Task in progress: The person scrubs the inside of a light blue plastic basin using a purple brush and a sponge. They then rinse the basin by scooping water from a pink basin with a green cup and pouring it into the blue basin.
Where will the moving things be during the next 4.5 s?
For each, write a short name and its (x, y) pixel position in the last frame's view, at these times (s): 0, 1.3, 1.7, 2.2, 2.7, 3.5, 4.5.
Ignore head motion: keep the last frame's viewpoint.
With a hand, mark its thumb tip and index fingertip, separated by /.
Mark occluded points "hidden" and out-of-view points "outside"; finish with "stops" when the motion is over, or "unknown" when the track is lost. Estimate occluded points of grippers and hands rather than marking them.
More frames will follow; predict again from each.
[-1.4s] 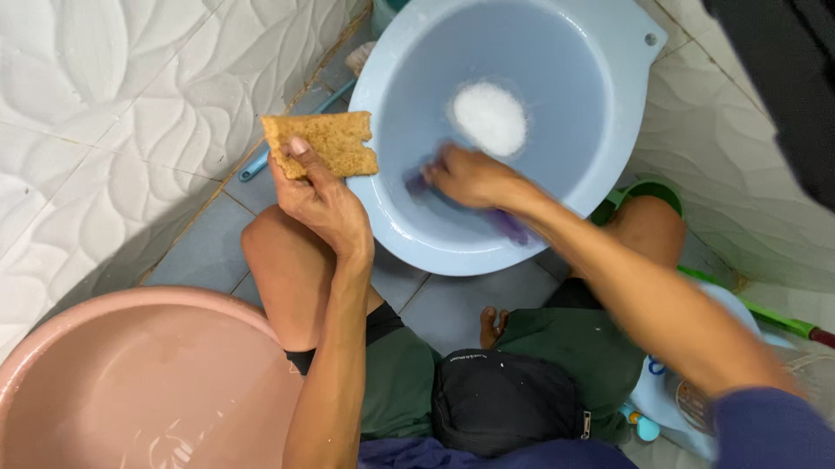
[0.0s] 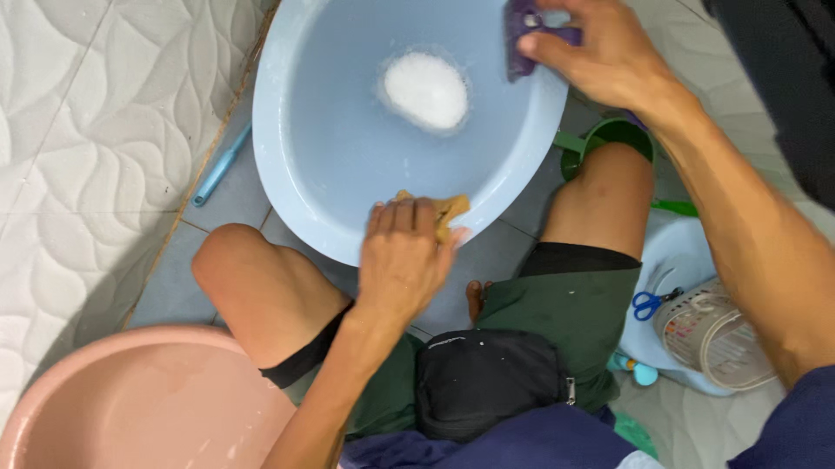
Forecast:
yellow-brown sponge: (441, 212) (548, 167) (523, 192) (476, 179) (358, 250) (420, 173) (342, 226)
left hand: (454, 229)/(427, 200) (546, 195)/(547, 136) (525, 223)/(529, 166) (375, 185)/(403, 159) (289, 172)/(287, 146) (247, 197)/(264, 148) (192, 219)/(201, 172)
right hand: (524, 47)/(535, 21) (548, 127)/(533, 115) (581, 141)/(574, 124) (494, 192)/(467, 176) (355, 247)/(368, 257) (429, 193)/(422, 146) (360, 259)/(347, 200)

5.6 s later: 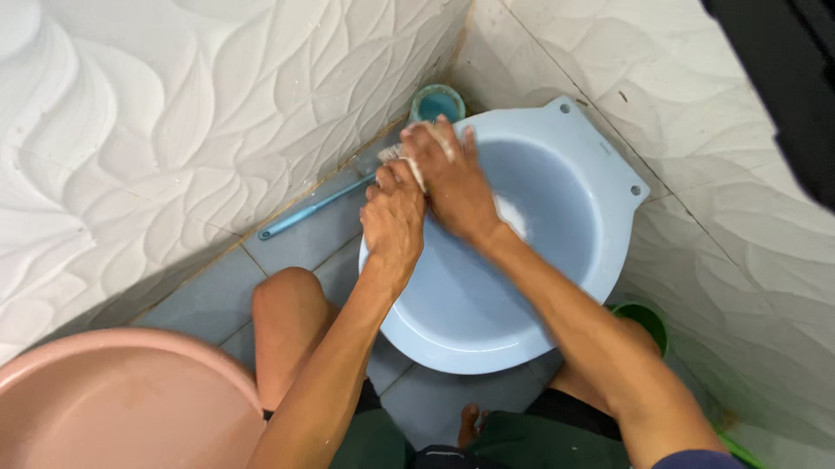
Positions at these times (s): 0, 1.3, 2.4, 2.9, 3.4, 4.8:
yellow-brown sponge: (420, 141) (584, 170) (518, 303) (448, 253) (443, 168) (394, 240)
left hand: (405, 189)/(387, 162) (457, 152)/(418, 123) (454, 168)/(441, 123) (451, 165)/(439, 129) (441, 141)/(435, 129) (378, 169)/(384, 129)
right hand: (436, 166)/(423, 119) (564, 181)/(620, 142) (532, 307)/(517, 287) (432, 275)/(438, 265) (434, 180)/(435, 166) (386, 257)/(388, 230)

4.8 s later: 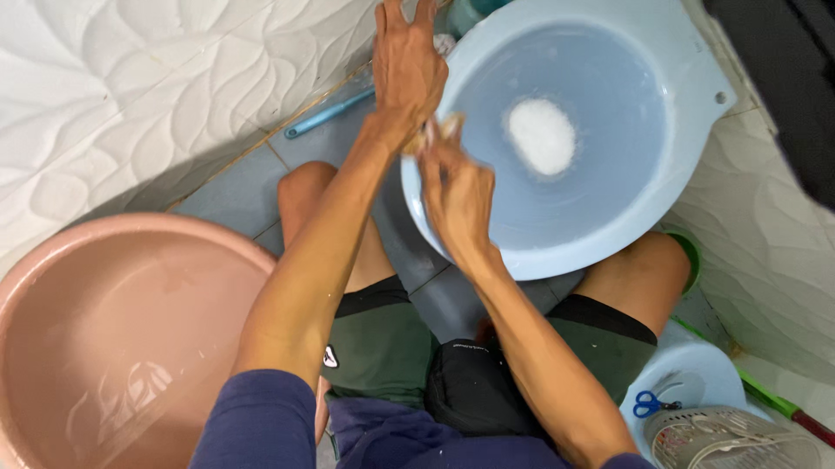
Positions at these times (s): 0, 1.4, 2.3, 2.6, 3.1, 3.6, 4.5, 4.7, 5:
yellow-brown sponge: (436, 133) (503, 177) (525, 230) (494, 232) (514, 250) (624, 211) (737, 67) (711, 72) outside
left hand: (419, 55)/(430, 2) (453, 173)/(473, 173) (445, 179)/(459, 180) (438, 174)/(453, 178) (445, 173)/(461, 178) (454, 166)/(472, 170) (736, 132)/(742, 100) (727, 143)/(742, 94) (718, 62)/(730, 5)
right hand: (426, 151)/(430, 122) (504, 199)/(514, 174) (521, 238)/(509, 219) (511, 256)/(496, 223) (516, 264)/(508, 218) (635, 230)/(642, 192) (660, 115)/(729, 86) (676, 115)/(760, 94) (695, 122)/(705, 107)

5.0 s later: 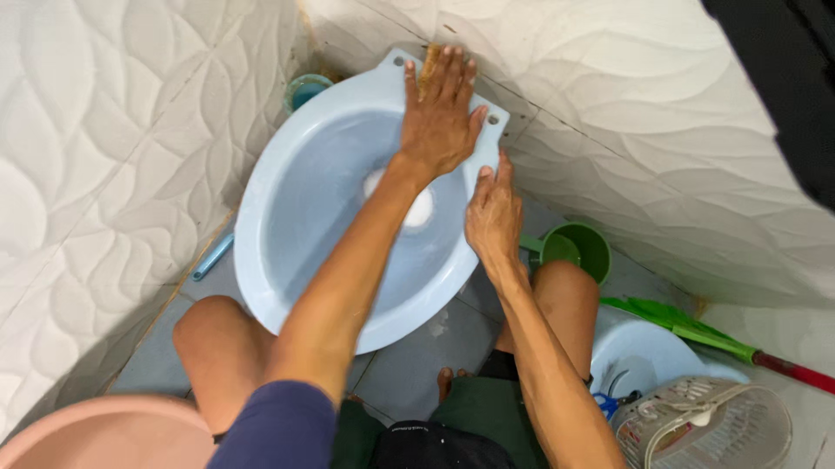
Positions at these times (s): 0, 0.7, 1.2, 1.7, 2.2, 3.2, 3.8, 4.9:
yellow-brown sponge: (432, 68) (431, 59) (356, 91) (277, 125) (262, 144) (234, 181) (219, 258) (316, 291)
left hand: (488, 108)/(477, 59) (468, 107)/(469, 56) (401, 71)/(387, 38) (272, 183)/(273, 127) (183, 166)/(195, 153) (133, 207)/(169, 195) (138, 200)/(175, 188) (240, 211)/(275, 206)
right hand: (486, 167)/(499, 146) (497, 166)/(503, 151) (497, 141)/(501, 146) (480, 108)/(477, 94) (233, 209)/(227, 185) (229, 197)/(239, 199) (244, 267)/(227, 225) (322, 321)/(328, 313)

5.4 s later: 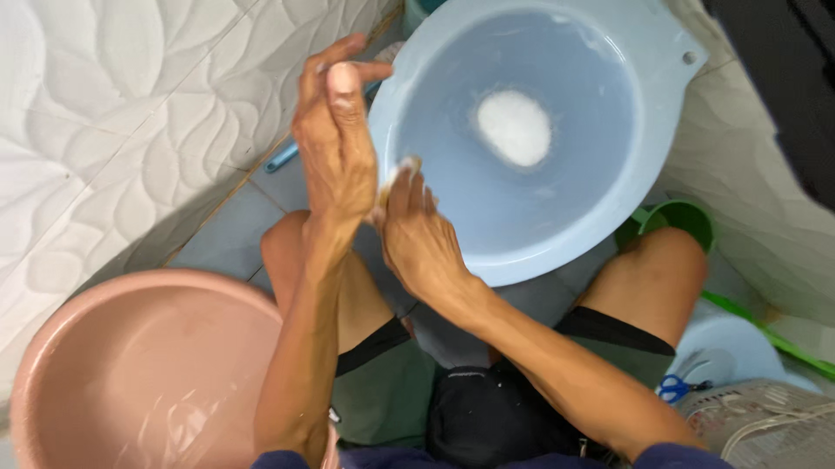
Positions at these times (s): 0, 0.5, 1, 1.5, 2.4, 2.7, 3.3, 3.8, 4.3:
yellow-brown sponge: (391, 189) (626, 179) (644, 183) (606, 225) (606, 248) (630, 150) (593, 257) (664, 210) (691, 91)
left hand: (344, 75)/(373, 48) (517, 217)/(515, 200) (592, 262)/(591, 201) (585, 236)/(607, 182) (628, 234)/(634, 187) (607, 230)/(657, 206) (611, 190)/(645, 190) (601, 195)/(643, 187) (532, 179)/(567, 168)
right hand: (383, 217)/(412, 171) (605, 209)/(627, 169) (632, 200)/(685, 169) (627, 219)/(598, 199) (635, 241)/(620, 210) (658, 163)/(625, 142) (611, 252)/(595, 223) (634, 218)/(691, 196) (643, 111)/(692, 71)

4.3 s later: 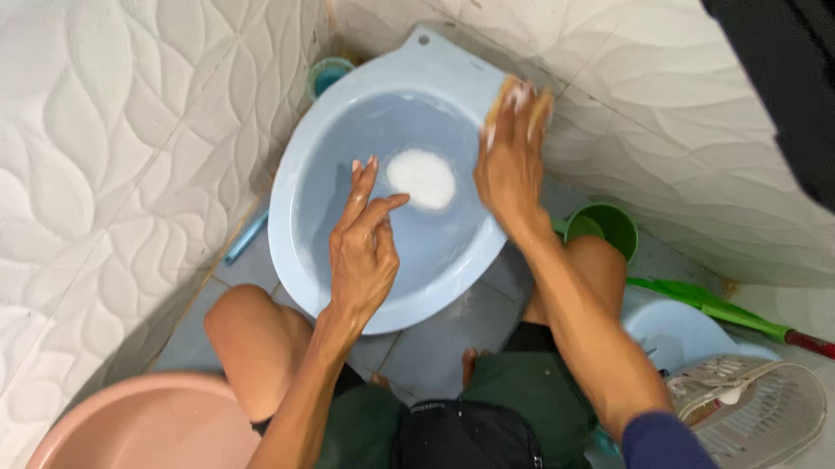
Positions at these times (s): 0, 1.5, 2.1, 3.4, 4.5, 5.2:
yellow-brown sponge: (517, 109) (276, 179) (270, 180) (335, 261) (354, 151) (336, 177)
left hand: (377, 218)/(405, 202) (249, 240)/(259, 216) (243, 230)/(243, 210) (261, 280)/(271, 245) (252, 293)/(270, 247) (261, 293)/(283, 250)
right hand: (484, 135)/(512, 94) (289, 189)/(266, 154) (285, 189)/(261, 164) (345, 290)/(337, 252) (346, 231)/(340, 201) (334, 230)/(336, 202)

